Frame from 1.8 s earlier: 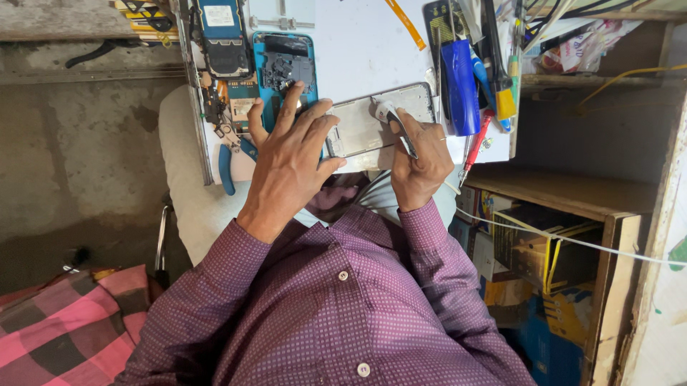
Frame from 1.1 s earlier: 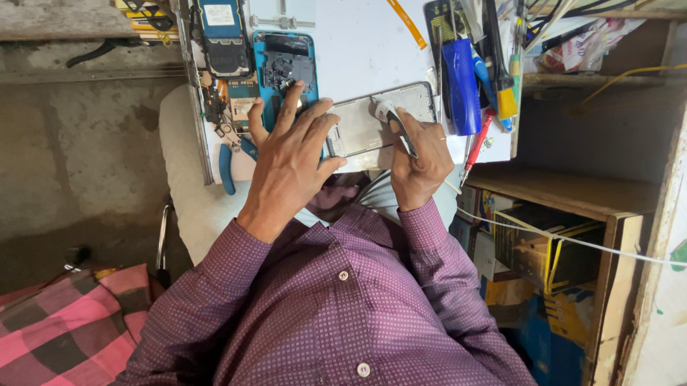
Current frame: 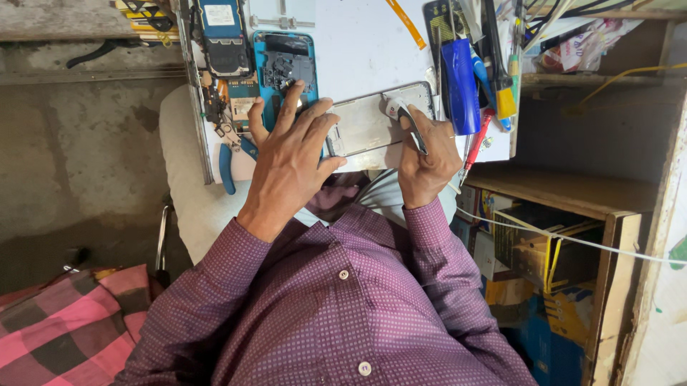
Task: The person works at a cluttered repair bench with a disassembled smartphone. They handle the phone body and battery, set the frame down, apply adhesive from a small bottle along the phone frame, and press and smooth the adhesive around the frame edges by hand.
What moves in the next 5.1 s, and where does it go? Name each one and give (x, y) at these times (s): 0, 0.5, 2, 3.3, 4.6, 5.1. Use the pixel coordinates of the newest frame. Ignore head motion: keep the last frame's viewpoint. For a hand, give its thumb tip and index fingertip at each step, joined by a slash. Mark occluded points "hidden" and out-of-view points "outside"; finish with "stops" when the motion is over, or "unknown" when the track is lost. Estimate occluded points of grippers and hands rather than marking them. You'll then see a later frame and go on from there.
white and black corded pen-shaped tool: (406, 119) (406, 119) (421, 118) (381, 134) (373, 128) (372, 127)
left hand: (345, 163)/(333, 120) (346, 164)/(334, 121) (346, 164)/(333, 121) (344, 162)/(332, 139) (350, 163)/(339, 147) (349, 162)/(338, 146)
right hand: (412, 133)/(413, 108) (412, 133)/(413, 108) (423, 124)/(429, 106) (378, 137)/(385, 125) (382, 138)/(372, 113) (376, 134)/(371, 113)

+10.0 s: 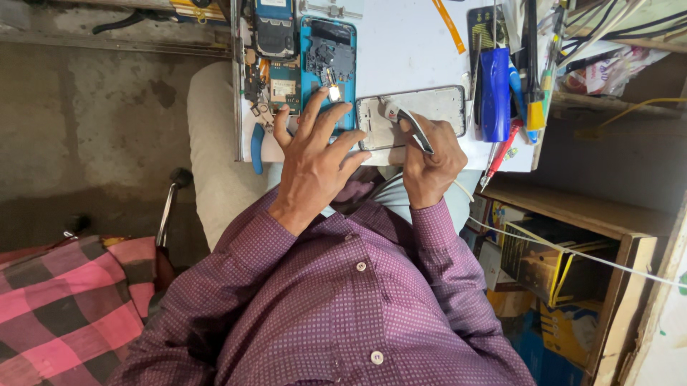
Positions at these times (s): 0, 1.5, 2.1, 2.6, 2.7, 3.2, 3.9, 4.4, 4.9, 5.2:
white and black corded pen-shaped tool: (411, 125) (416, 124) (421, 124) (409, 126) (407, 126) (403, 126) (398, 127) stops
right hand: (412, 132)/(412, 114) (418, 133)/(418, 114) (423, 131)/(423, 114) (411, 133)/(410, 115) (410, 134)/(409, 114) (405, 135)/(405, 114) (398, 134)/(397, 114) stops

